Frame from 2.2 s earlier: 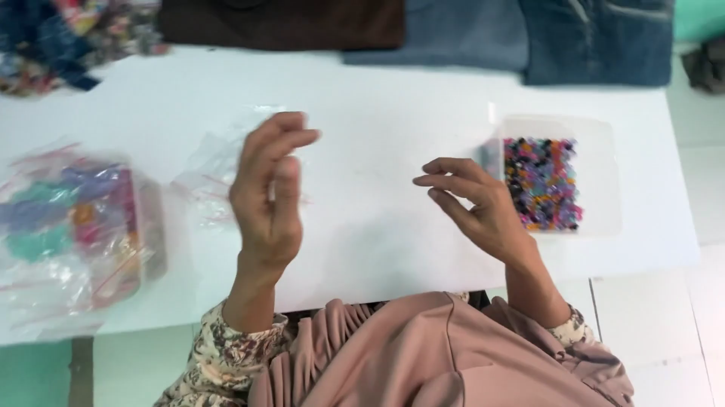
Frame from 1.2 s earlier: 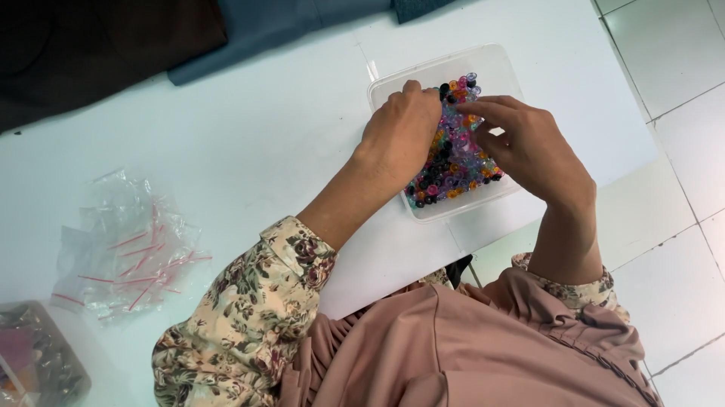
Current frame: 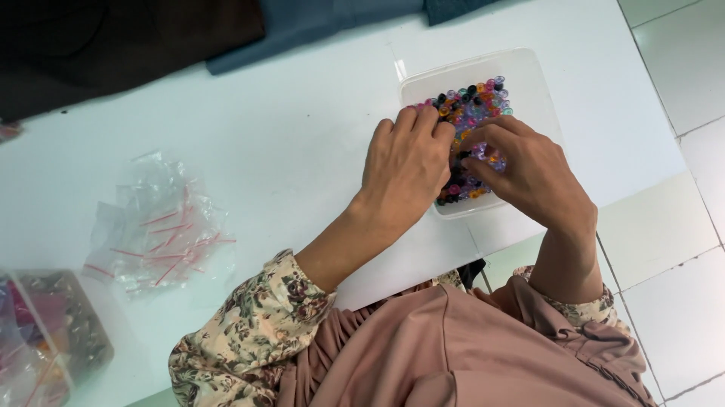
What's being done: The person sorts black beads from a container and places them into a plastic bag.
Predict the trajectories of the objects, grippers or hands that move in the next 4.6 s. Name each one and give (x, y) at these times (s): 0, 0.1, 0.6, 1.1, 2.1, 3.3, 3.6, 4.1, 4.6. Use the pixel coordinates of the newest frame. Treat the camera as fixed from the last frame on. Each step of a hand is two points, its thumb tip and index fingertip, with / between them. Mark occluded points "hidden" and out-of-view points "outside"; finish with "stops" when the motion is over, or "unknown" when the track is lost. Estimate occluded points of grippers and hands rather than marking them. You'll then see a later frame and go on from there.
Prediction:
black bead: hidden hidden hidden hidden (414, 137) (285, 219) stops
left hand: (436, 153)/(436, 144) (409, 163)/(409, 151) (287, 199)/(279, 188) (356, 166)/(364, 155) (413, 143)/(404, 130) (399, 191)/(399, 183) (448, 165)/(451, 174) (452, 153)/(453, 162) (307, 237)/(299, 224)
right hand: (466, 168)/(466, 145) (443, 170)/(443, 147) (299, 193)/(291, 183) (407, 164)/(400, 151) (450, 157)/(443, 148) (444, 183)/(437, 178) (478, 180)/(475, 165) (474, 169)/(476, 157) (358, 225)/(351, 214)

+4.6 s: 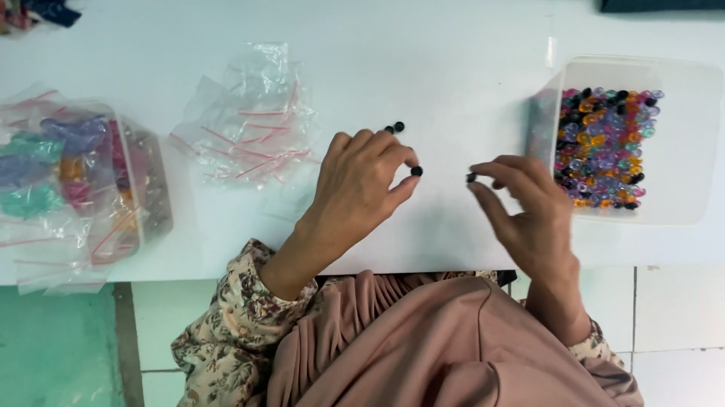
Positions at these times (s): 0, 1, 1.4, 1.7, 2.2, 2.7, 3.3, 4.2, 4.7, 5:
black bead: (417, 171) (382, 185) stops
black bead: (471, 177) (403, 174) stops
black bead: hidden hidden hidden hidden (507, 116) (380, 105) stops
black bead: hidden hidden hidden hidden (545, 126) (389, 106) stops
black bead: hidden hidden hidden hidden hidden hidden hidden hidden (418, 152) (384, 197)
left hand: (413, 178)/(411, 163) (551, 169)/(557, 181) (553, 169)/(557, 171) (559, 162)/(565, 165) (511, 119)/(505, 110) (376, 105)/(372, 102) (569, 112)/(570, 115) (576, 91)/(573, 116) (414, 160)/(411, 153) (380, 202)/(378, 194)
right hand: (471, 185)/(474, 170) (591, 180)/(580, 171) (582, 198)/(577, 191) (582, 184)/(582, 174) (552, 133)/(553, 132) (394, 111)/(393, 103) (607, 112)/(606, 104) (596, 134)/(588, 137) (580, 137)/(580, 130) (577, 133)/(585, 128)

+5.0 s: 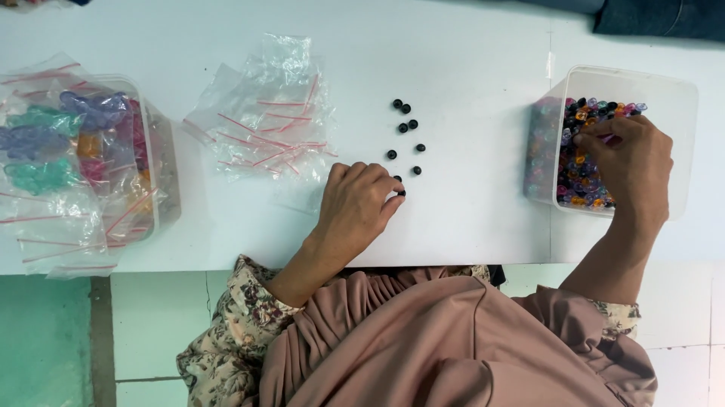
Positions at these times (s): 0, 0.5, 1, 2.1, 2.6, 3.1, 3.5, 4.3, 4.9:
small clear zip bag: hidden hidden hidden (284, 224) (396, 91) (414, 108) (416, 108) (411, 117) (385, 86)
black bead: (398, 104) (398, 104) (398, 104) (398, 104) (398, 104) (398, 104) (398, 104) (398, 104) (419, 99)
black bead: (401, 193) (399, 200) (404, 203) hidden (404, 208) stops
black bead: hidden (584, 142) (423, 199) hidden (417, 200) stops
left hand: (400, 198)/(399, 189) (398, 206)/(396, 198) (401, 208)/(399, 200) (261, 233)/(305, 246) (403, 97)/(400, 92) (409, 103)/(401, 108) (409, 99)/(405, 104) (434, 136)/(427, 91) (407, 105)/(394, 55)
right hand: (579, 139)/(586, 135) (592, 143)/(597, 138) (428, 205)/(430, 196) (320, 236)/(314, 237) (447, 105)/(438, 93) (417, 126)/(426, 104) (418, 129)/(424, 117) (423, 126)/(420, 114) (399, 114)/(411, 105)

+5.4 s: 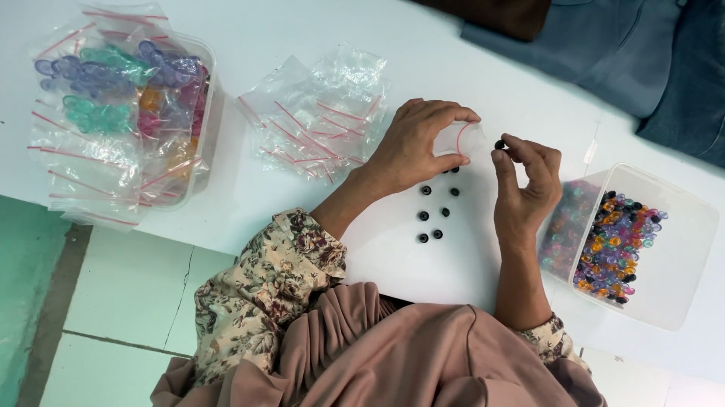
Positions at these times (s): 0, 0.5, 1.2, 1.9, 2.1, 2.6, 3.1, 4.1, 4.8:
small clear zip bag: (459, 140) (460, 150) (447, 111) (462, 148) (463, 152) (449, 105) (443, 99) (467, 153) (423, 85)
black bead: (445, 171) (445, 170) (445, 170) (484, 152) hidden hidden hidden hidden hidden
black bead: (454, 170) hidden hidden hidden (500, 159) hidden hidden hidden hidden
black bead: (426, 190) (426, 190) (426, 190) (426, 190) (426, 190) (426, 190) (425, 189) (468, 161) hidden
left hand: (469, 162)/(476, 115) (471, 170)/(481, 128) (469, 137)/(463, 83) (474, 174)/(480, 128) (477, 177)/(483, 133) (466, 127)/(461, 82) (461, 117)/(453, 73) (479, 174)/(488, 132) (440, 91)/(433, 51)
right hand: (497, 149)/(507, 136) (488, 158)/(501, 138) (450, 174)/(449, 162) (493, 158)/(502, 140) (494, 159)/(502, 141) (474, 177)/(472, 162) (434, 195)/(426, 183) (497, 167)/(505, 150) (433, 216)/(427, 206)

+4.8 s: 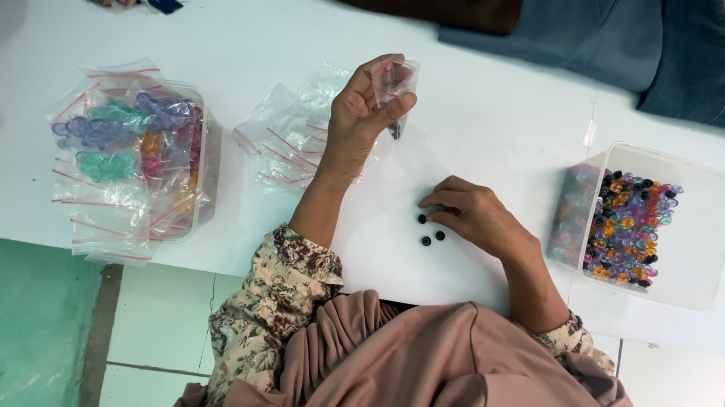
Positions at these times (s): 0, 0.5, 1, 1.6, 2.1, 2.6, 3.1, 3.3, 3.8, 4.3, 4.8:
small clear zip bag: (394, 95) (411, 105) (448, 151) (448, 156) (403, 103) (407, 103) (454, 158) (456, 161) (456, 162) (456, 154) (486, 136)
black bead: (421, 218) (417, 218) (490, 156) hidden hidden hidden hidden hidden hidden hidden hidden
black bead: (426, 241) (426, 241) (426, 241) (426, 241) (426, 241) (425, 230) (487, 168) (477, 163) hidden hidden hidden
left hand: (410, 98)/(399, 61) (426, 113)/(417, 76) (459, 172)/(463, 126) (461, 182)/(465, 137) (419, 113)/(411, 71) (424, 114)/(414, 73) (471, 184)/(473, 140) (470, 187)/(474, 143) (472, 188)/(477, 143) (454, 131)/(482, 127) (473, 174)/(478, 144)
right hand: (429, 218)/(423, 208) (427, 221)/(415, 217) (491, 160)/(498, 147) (477, 165)/(477, 151) (437, 224)/(432, 205) (427, 235)/(420, 228) (486, 173)/(493, 155) (490, 170)/(497, 153) (508, 170)/(504, 155) (465, 173)/(471, 149) (490, 157)/(493, 155)

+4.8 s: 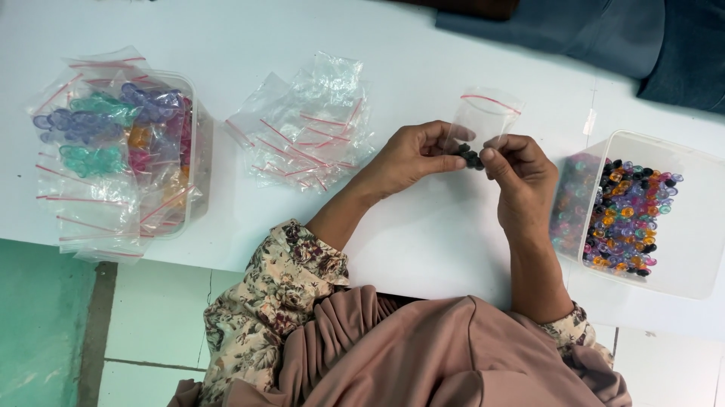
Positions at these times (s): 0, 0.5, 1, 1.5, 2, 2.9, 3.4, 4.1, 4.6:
small clear zip bag: (480, 128) (477, 119) (471, 133) (467, 147) (474, 134) (469, 126) (469, 127) (465, 120) (466, 121)
left hand: (468, 167)/(473, 135) (467, 162)/(462, 148) (464, 145)/(458, 148) (459, 148)/(458, 139) (464, 144)/(458, 145) (461, 143)/(454, 144) (466, 140)/(458, 153) (470, 158)/(470, 146) (453, 153)/(457, 120)
right hand: (484, 149)/(488, 147) (478, 152)/(477, 157) (483, 147)/(481, 154) (467, 160)/(468, 172) (468, 151)/(469, 162) (472, 150)/(472, 156) (483, 150)/(479, 152) (471, 151)/(476, 146) (470, 151)/(468, 146)

